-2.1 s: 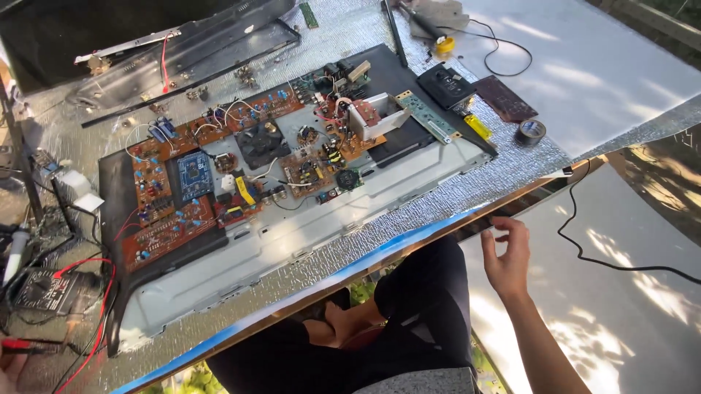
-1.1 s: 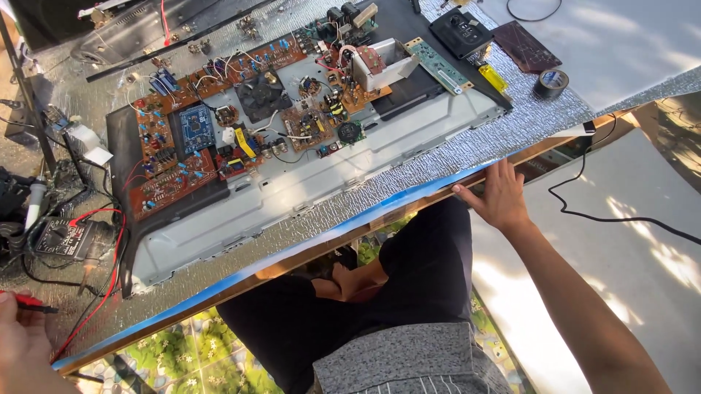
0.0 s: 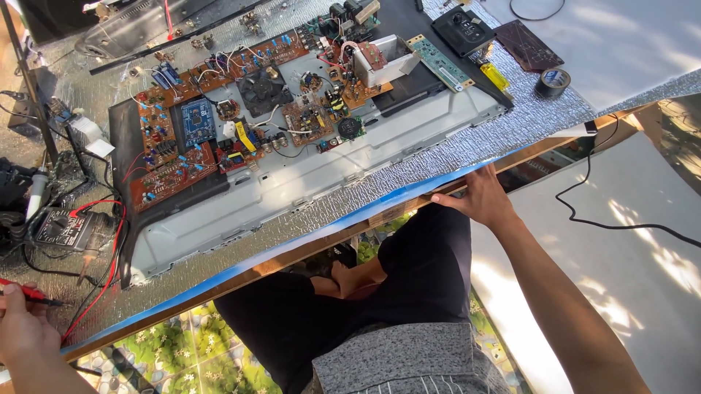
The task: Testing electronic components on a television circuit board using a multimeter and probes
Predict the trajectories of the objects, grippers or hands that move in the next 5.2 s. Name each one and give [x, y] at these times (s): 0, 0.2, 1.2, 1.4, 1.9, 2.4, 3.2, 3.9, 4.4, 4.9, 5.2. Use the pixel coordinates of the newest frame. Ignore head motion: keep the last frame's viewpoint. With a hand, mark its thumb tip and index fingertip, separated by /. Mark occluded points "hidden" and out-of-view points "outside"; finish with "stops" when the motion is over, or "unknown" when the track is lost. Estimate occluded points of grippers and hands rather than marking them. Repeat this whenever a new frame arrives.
red multimeter probe: [26, 291] [26, 290] [25, 290] [26, 290] [22, 291] [24, 290] [28, 286] [36, 280] [37, 278] [38, 273] [30, 272]
black multimeter probe: [33, 300] [32, 300] [32, 300] [32, 297] [30, 300] [32, 298] [36, 296] [45, 289] [47, 287] [49, 283] [40, 282]
left hand: [5, 288]/[11, 285] [6, 288]/[13, 288] [5, 288]/[13, 291] [5, 288]/[9, 290] [3, 289]/[8, 288] [4, 286]/[16, 303] [6, 285]/[15, 301] [17, 280]/[24, 298] [19, 277]/[25, 296] [24, 273]/[27, 295] [13, 273]/[17, 274]
right hand: [433, 204]/[449, 156] [433, 203]/[450, 154] [435, 210]/[450, 159] [433, 208]/[452, 155] [433, 208]/[444, 169] [434, 209]/[449, 168] [435, 214]/[450, 160] [437, 211]/[450, 160] [439, 208]/[451, 161] [441, 206]/[453, 160] [443, 207]/[455, 165]

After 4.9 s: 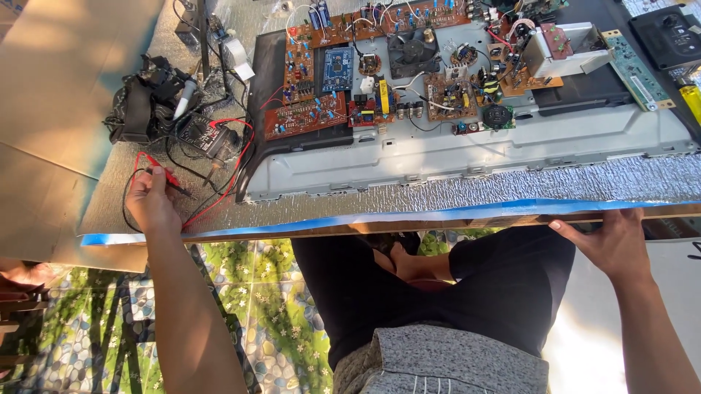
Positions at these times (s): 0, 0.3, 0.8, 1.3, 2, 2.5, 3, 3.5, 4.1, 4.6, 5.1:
black multimeter probe: [171, 184] [166, 181] [165, 180] [158, 176] [163, 183] [170, 186] [170, 191] [167, 189] stops
left hand: [155, 170]/[155, 189] [149, 167]/[151, 169] [175, 172]/[166, 177] [169, 168]/[159, 182] [165, 170]/[165, 186] [174, 177]/[171, 178] [172, 180]/[170, 190] [169, 176]/[167, 176] stops
right hand: [553, 228]/[591, 182] [552, 230]/[588, 189] [552, 227]/[588, 181] [549, 221]/[586, 177] [541, 228]/[578, 180] [544, 228]/[586, 179] [544, 230]/[588, 180] [542, 228]/[588, 177] [541, 228]/[582, 179] [540, 229]/[576, 183] [542, 230]/[572, 189]

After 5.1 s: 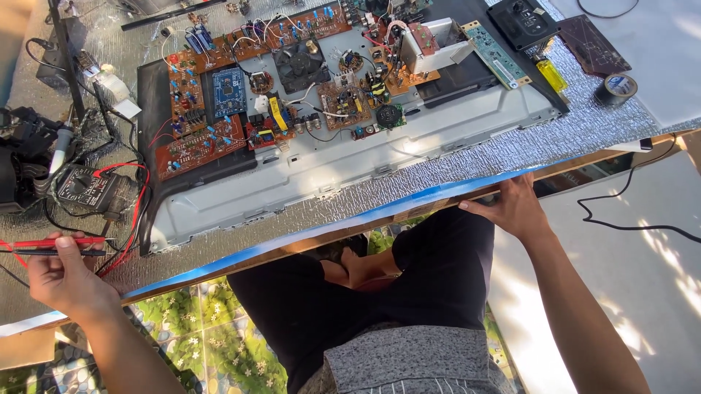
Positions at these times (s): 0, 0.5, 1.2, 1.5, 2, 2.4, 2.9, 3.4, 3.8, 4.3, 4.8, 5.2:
black multimeter probe: [60, 253] [59, 252] [60, 252] [61, 250] [63, 250] [65, 249] [70, 248] [72, 248] [70, 249] [70, 247] [75, 249] [77, 249]
right hand: [462, 211]/[479, 170] [461, 212]/[478, 172] [461, 211]/[478, 170] [461, 214]/[478, 170] [463, 209]/[491, 157] [461, 208]/[481, 169] [460, 210]/[477, 171] [459, 209]/[477, 170] stops

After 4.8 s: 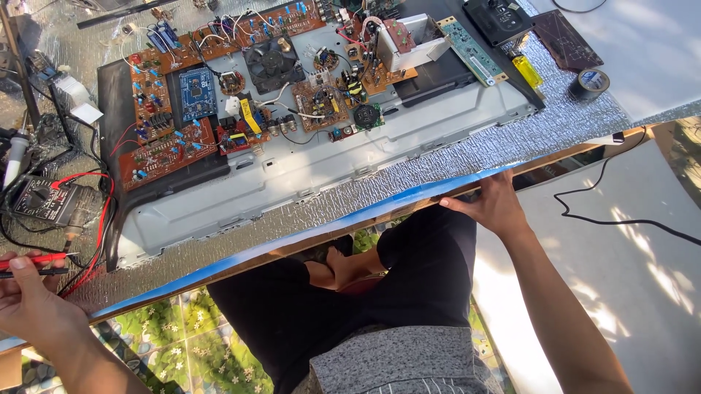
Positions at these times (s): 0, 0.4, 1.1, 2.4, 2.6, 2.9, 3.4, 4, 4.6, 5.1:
left hand: [16, 259]/[11, 258] [16, 260]/[17, 255] [14, 260]/[12, 259] [18, 258]/[12, 256] [21, 254]/[12, 252] [21, 253]/[15, 251] [20, 255]/[11, 252] [23, 257]/[15, 255] [24, 255]/[31, 268] [22, 255]/[30, 267]
right hand: [442, 209]/[459, 167] [441, 208]/[459, 165] [441, 209]/[461, 162] [443, 210]/[476, 152] [442, 208]/[462, 162] stops

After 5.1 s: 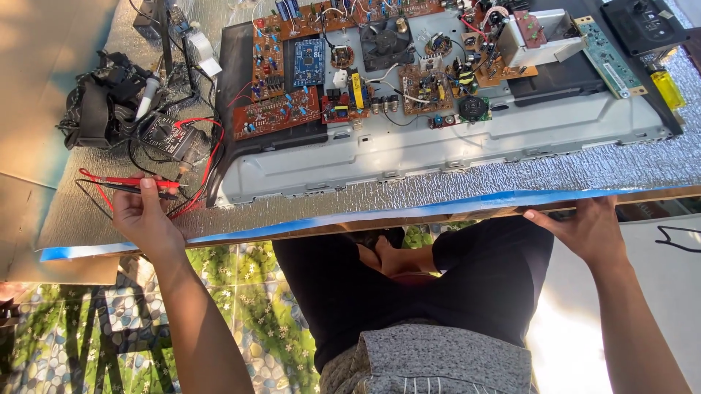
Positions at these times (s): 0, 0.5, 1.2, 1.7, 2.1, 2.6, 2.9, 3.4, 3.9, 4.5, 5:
red multimeter probe: [145, 183] [144, 185] [142, 184] [141, 184] [140, 184] [141, 186] [138, 188] [240, 178] [311, 27] outside outside
black multimeter probe: [141, 192] [141, 194] [139, 193] [138, 194] [138, 193] [138, 195] [136, 197] [231, 186] [301, 41] outside outside
left hand: [144, 181]/[147, 192] [143, 183]/[145, 193] [140, 181]/[136, 178] [139, 182]/[135, 177] [139, 181]/[135, 178] [140, 183]/[136, 179] [139, 187]/[133, 183] [259, 182]/[247, 166] [323, 57]/[312, 41] outside outside
right hand: [528, 219]/[557, 179] [525, 219]/[555, 180] [525, 221]/[559, 175] [525, 222]/[561, 174] [524, 222]/[558, 175] [532, 220]/[574, 173] [567, 255]/[575, 239] [452, 291]/[446, 273] [318, 76]/[330, 48] outside outside

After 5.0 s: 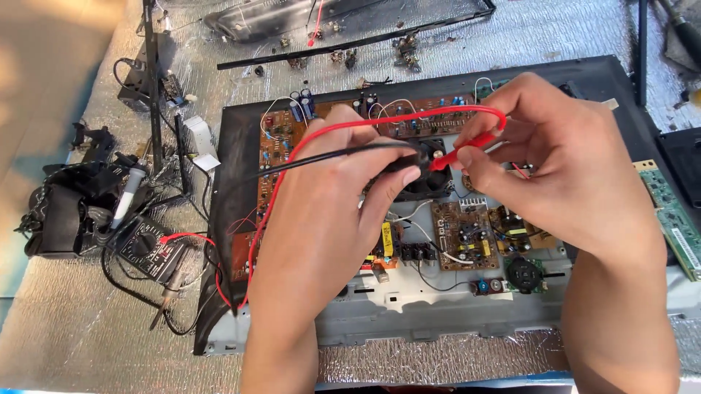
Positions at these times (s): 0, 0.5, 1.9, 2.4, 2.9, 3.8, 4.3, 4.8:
red multimeter probe: [462, 151] [442, 155] [374, 200] [360, 213] [361, 211] [393, 188] [397, 189] [455, 188]
black multimeter probe: [412, 160] [417, 177] [355, 202] [339, 212] [339, 211] [360, 170] [367, 171] hidden
left hand: [410, 177]/[412, 155] [416, 185]/[410, 180] [359, 207]/[340, 212] [340, 214]/[322, 216] [341, 216]/[327, 220] [365, 201]/[362, 203] [374, 203]/[373, 202] [415, 213]/[422, 199]
right hand: [471, 167]/[480, 135] [436, 166]/[439, 154] [384, 206]/[377, 195] [368, 216]/[364, 211] [368, 216]/[361, 211] [398, 185]/[405, 181] [401, 185]/[408, 180] [460, 179]/[482, 173]

